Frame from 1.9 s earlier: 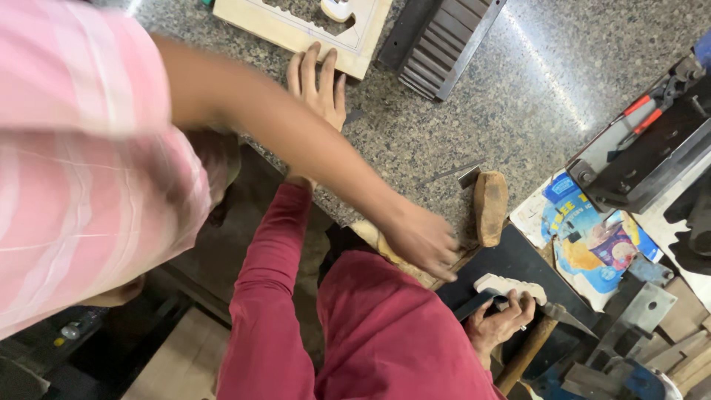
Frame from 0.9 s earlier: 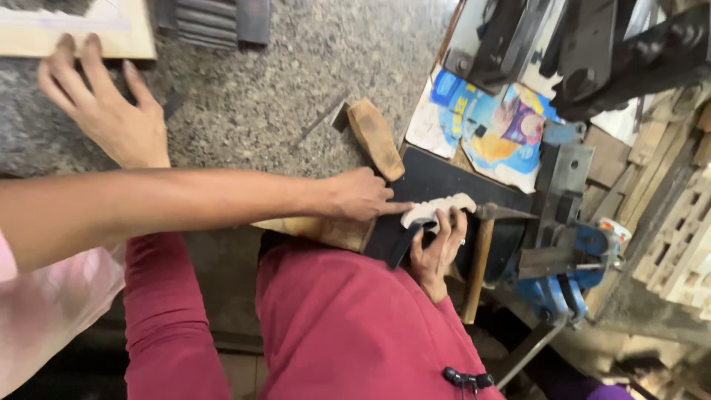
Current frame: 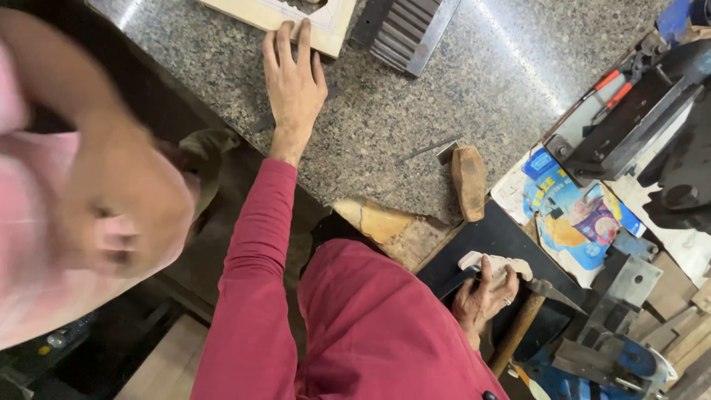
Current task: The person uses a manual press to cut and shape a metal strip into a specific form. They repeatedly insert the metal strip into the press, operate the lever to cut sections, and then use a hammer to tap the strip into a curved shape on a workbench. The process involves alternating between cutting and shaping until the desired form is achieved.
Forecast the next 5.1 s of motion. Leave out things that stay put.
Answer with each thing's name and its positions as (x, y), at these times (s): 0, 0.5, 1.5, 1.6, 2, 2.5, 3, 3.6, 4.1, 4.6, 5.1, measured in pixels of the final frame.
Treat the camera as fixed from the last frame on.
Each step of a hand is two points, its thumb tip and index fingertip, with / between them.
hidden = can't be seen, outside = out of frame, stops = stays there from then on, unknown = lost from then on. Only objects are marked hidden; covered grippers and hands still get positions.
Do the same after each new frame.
curved metal strip: (453, 282) (457, 279) (469, 274) (470, 273) (467, 276) (450, 277) (446, 279) (448, 280) (462, 271) (453, 268) (455, 266)
left hand: (314, 56)/(303, 22) (311, 56)/(299, 15) (284, 70)/(284, 28) (284, 70)/(285, 28) (287, 67)/(285, 28) (302, 57)/(291, 12) (305, 58)/(293, 22) (304, 55)/(291, 14) (314, 54)/(302, 15) (305, 51)/(299, 11) (373, 111)/(380, 93)
right hand: (473, 283)/(485, 259) (475, 277)/(487, 254) (478, 270)/(515, 259) (479, 271)/(512, 259) (477, 275)/(504, 261) (467, 273)/(492, 258) (464, 274)/(489, 260) (464, 275)/(487, 260) (474, 268)/(498, 257) (466, 262)/(490, 252) (468, 264)/(494, 254)

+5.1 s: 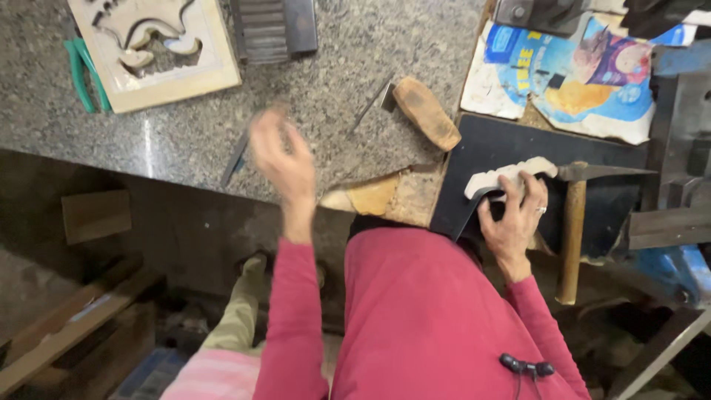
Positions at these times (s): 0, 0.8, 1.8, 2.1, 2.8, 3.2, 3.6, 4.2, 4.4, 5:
curved metal strip: (471, 210) (461, 201) (460, 186) (457, 183) (486, 201) (626, 192) outside outside outside (689, 162)
long steel press lever: (661, 357) (661, 357) (661, 357) (661, 357) (661, 357) (661, 357) outside (598, 375) (603, 372) (587, 354)
white notched wooden template: (510, 176) (482, 186) (474, 195) stops
left hand: (289, 125)/(282, 108) (458, 206)/(460, 192) (449, 198)/(455, 187) (446, 194)/(451, 182) (473, 194)/(495, 183) (607, 243)/(616, 215) (692, 233)/(710, 219) (691, 173)/outside (688, 167)/outside (668, 159)/(695, 162)
right hand: (485, 201)/(504, 179) (485, 211)/(505, 178) (472, 210)/(497, 178) (469, 208)/(492, 175) (499, 227)/(499, 203) (614, 243)/(617, 234) outside outside outside (576, 396)/outside

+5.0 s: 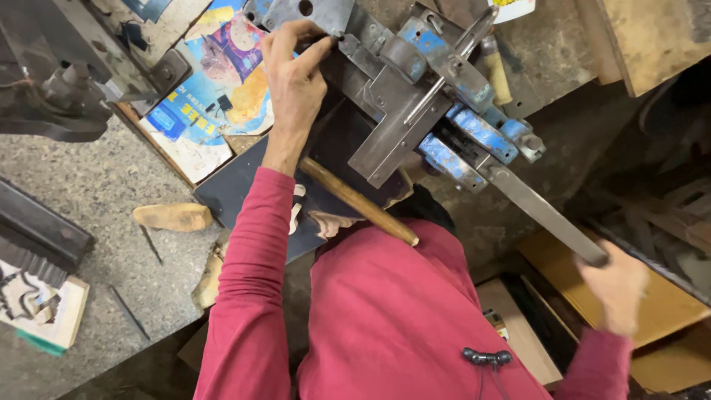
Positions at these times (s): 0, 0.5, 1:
long steel press lever: (544, 213) (562, 222) (553, 220)
right hand: (578, 254)/(593, 255) (599, 271)/(614, 261) (584, 266)/(596, 260)

